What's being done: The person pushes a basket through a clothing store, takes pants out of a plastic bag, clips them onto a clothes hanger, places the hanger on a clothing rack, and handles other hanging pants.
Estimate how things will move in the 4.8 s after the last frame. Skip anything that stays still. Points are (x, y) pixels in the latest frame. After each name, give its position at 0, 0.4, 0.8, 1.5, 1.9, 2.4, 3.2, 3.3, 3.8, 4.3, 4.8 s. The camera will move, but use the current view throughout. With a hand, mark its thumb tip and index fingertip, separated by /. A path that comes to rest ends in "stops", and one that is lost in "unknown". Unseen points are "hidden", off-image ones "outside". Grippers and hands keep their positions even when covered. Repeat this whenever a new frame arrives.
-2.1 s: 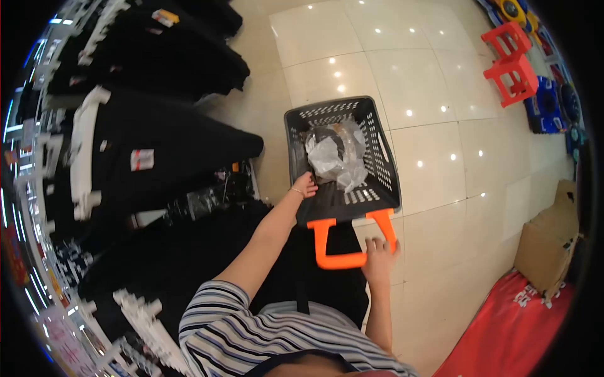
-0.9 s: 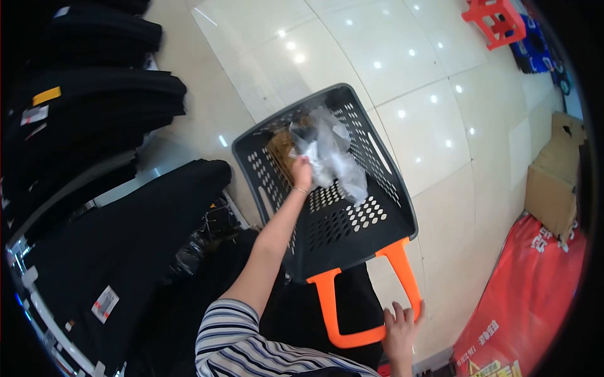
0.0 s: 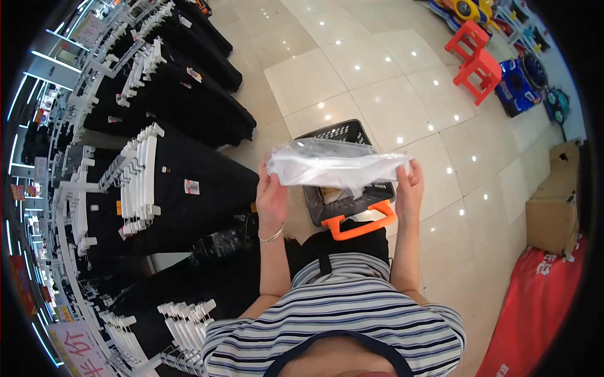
clear plastic garment bag: (335, 166) (338, 200) (318, 211) (335, 235) (338, 229) (358, 222) (331, 238) (333, 236) (349, 222) (348, 216) (352, 215)
dark navy pants with tags: (335, 156) (339, 211) hidden hidden hidden hidden (315, 235) (318, 229) (328, 201) (363, 227) (349, 220)
left hand: (268, 173)/(274, 155) (274, 192)/(278, 193) (350, 228)/(353, 221) (308, 229)/(307, 228) (276, 227)/(275, 227) (332, 234)/(334, 233) (356, 263)/(359, 256) (334, 259)/(330, 247) (314, 213)/(309, 200) (300, 187)/(307, 191) (313, 175)/(312, 170)
right hand: (397, 169)/(400, 158) (389, 193)/(390, 190) (358, 212)/(358, 205) (365, 220)/(366, 219) (407, 203)/(408, 198) (360, 233)/(358, 226) (324, 229)/(318, 220) (326, 225)/(321, 217) (343, 218)/(334, 192) (378, 235)/(372, 210) (365, 235)/(358, 217)

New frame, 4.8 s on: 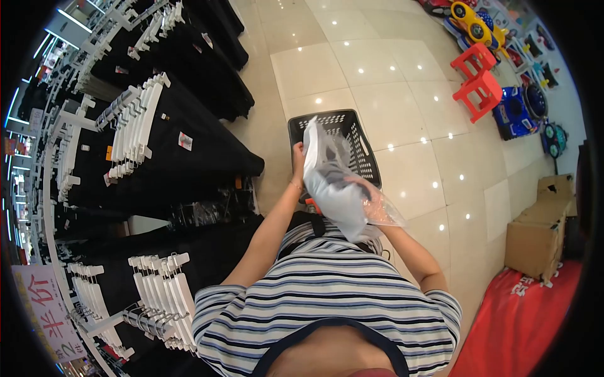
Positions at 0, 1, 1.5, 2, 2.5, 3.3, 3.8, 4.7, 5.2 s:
clear plastic garment bag: (340, 184) (322, 184) (331, 167) (311, 148) stops
dark navy pants with tags: (338, 184) (402, 143) (409, 169) (369, 152) (287, 188) (217, 216) (230, 206) (267, 189) (307, 164)
left hand: (306, 145)/(306, 141) (296, 176)/(294, 180) (319, 159)/(311, 159) (356, 207)/(341, 162) (236, 183)/(240, 169) (189, 222)/(195, 207) (215, 235)/(192, 243) (219, 217)/(183, 217) (280, 208)/(235, 186)
right hand: (351, 201)/(347, 182) (448, 172)/(433, 152) (444, 180)/(436, 159) (393, 156)/(393, 141) (332, 133)/(325, 122) (269, 252)/(233, 203) (273, 156)/(277, 148) (268, 183)/(262, 170) (327, 222)/(323, 211)

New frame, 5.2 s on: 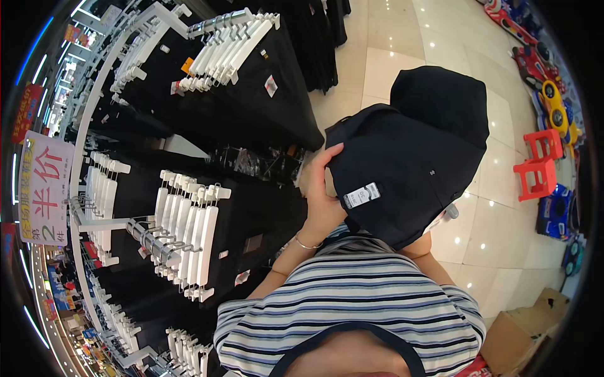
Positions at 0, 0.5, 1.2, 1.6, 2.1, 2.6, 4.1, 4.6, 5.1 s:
black shopping basket with orange handle: (395, 133) (395, 133) (395, 133) (386, 143) (395, 138) (400, 156) (375, 217) (371, 250) (388, 235)
dark navy pants with tags: (406, 160) (382, 154) (328, 177) (287, 176) (292, 181) (281, 260) (304, 371) outside (331, 359)
left hand: (368, 188)/(337, 146) (343, 168)/(326, 149) (288, 161)/(281, 144) (269, 144)/(274, 139) (287, 168)/(292, 165) (271, 266)/(273, 261) (304, 375)/(302, 370) outside (348, 344)/(347, 335)
right hand: (391, 221)/(393, 210) (389, 225)/(391, 214) (372, 171)/(374, 161) (365, 179)/(363, 176) (374, 179)/(375, 174) (392, 185)/(396, 181) (378, 228)/(389, 223) (376, 262)/(389, 255) (379, 255)/(391, 253)

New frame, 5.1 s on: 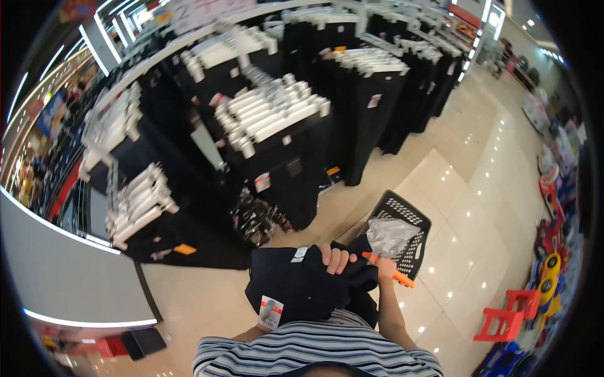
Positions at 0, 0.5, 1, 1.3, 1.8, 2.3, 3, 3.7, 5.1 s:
black shopping basket with orange handle: (392, 236) (423, 214) (439, 182) (440, 163) (453, 148) (478, 115) (476, 145) (482, 117) (487, 100)
dark navy pants with tags: (307, 281) (402, 207) (417, 168) (414, 143) (429, 122) (467, 131) (469, 106) (471, 96) (475, 80)
left hand: (342, 264)/(346, 254) (433, 201)/(434, 191) (424, 181)/(424, 173) (425, 150)/(425, 142) (441, 127)/(440, 120) (469, 131)/(469, 125) (468, 108)/(467, 102) (470, 97)/(468, 91) (469, 77)/(466, 73)
right hand: (371, 255)/(380, 261) (390, 235)/(396, 237) (401, 183)/(404, 187) (414, 172)/(418, 175) (436, 154)/(438, 154) (485, 139)/(481, 141) (457, 151)/(456, 155) (468, 131)/(468, 131) (482, 110)/(482, 109)

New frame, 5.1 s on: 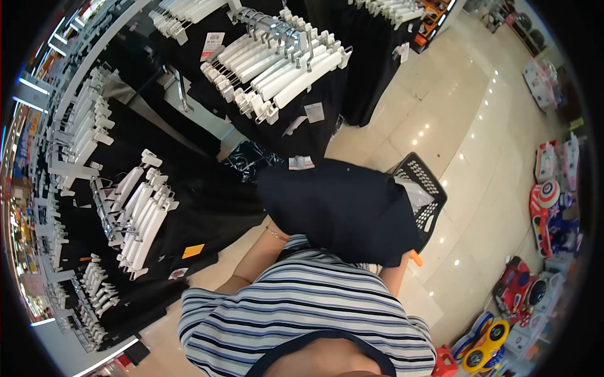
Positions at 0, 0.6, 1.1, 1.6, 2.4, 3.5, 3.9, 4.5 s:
black shopping basket with orange handle: (415, 200) (408, 166) stops
dark navy pants with tags: (340, 209) (260, 221) (253, 231) (331, 149) (362, 133) (339, 153) (344, 170) (338, 191)
left hand: (317, 202)/(315, 180) (247, 221)/(232, 210) (225, 237)/(211, 239) (253, 172)/(266, 150) (336, 150)/(325, 149) (301, 183)/(286, 166) (330, 194)/(327, 184) (332, 222)/(338, 216)
right hand: (383, 228)/(390, 217) (308, 191)/(276, 147) (288, 164)/(270, 155) (434, 110)/(441, 107) (430, 136)/(410, 110) (404, 130)/(392, 117) (381, 143)/(370, 139) (332, 154)/(323, 162)

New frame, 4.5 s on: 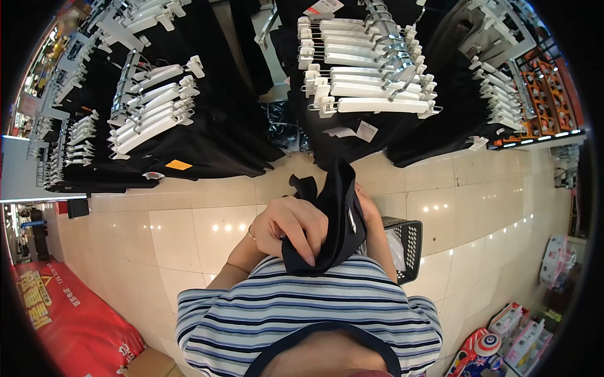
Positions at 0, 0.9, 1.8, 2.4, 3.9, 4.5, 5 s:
dark navy pants with tags: (330, 221) (339, 220) (332, 187) (369, 167) (325, 184) stops
white clip hanger: (377, 107) (377, 107) (377, 107) (377, 107) (381, 121) (359, 122) (365, 114)
left hand: (300, 259)/(309, 259) (263, 234)/(275, 241) (259, 188)/(250, 178) (307, 152)/(304, 144) (301, 160)/(300, 152) (306, 159)/(305, 151) (305, 152)/(301, 146)
right hand: (352, 181)/(340, 179) (370, 179)/(366, 166) (409, 182)/(400, 175) (440, 155)/(439, 150) (337, 116)/(333, 111) (332, 124)/(323, 111) (332, 118)/(324, 109)

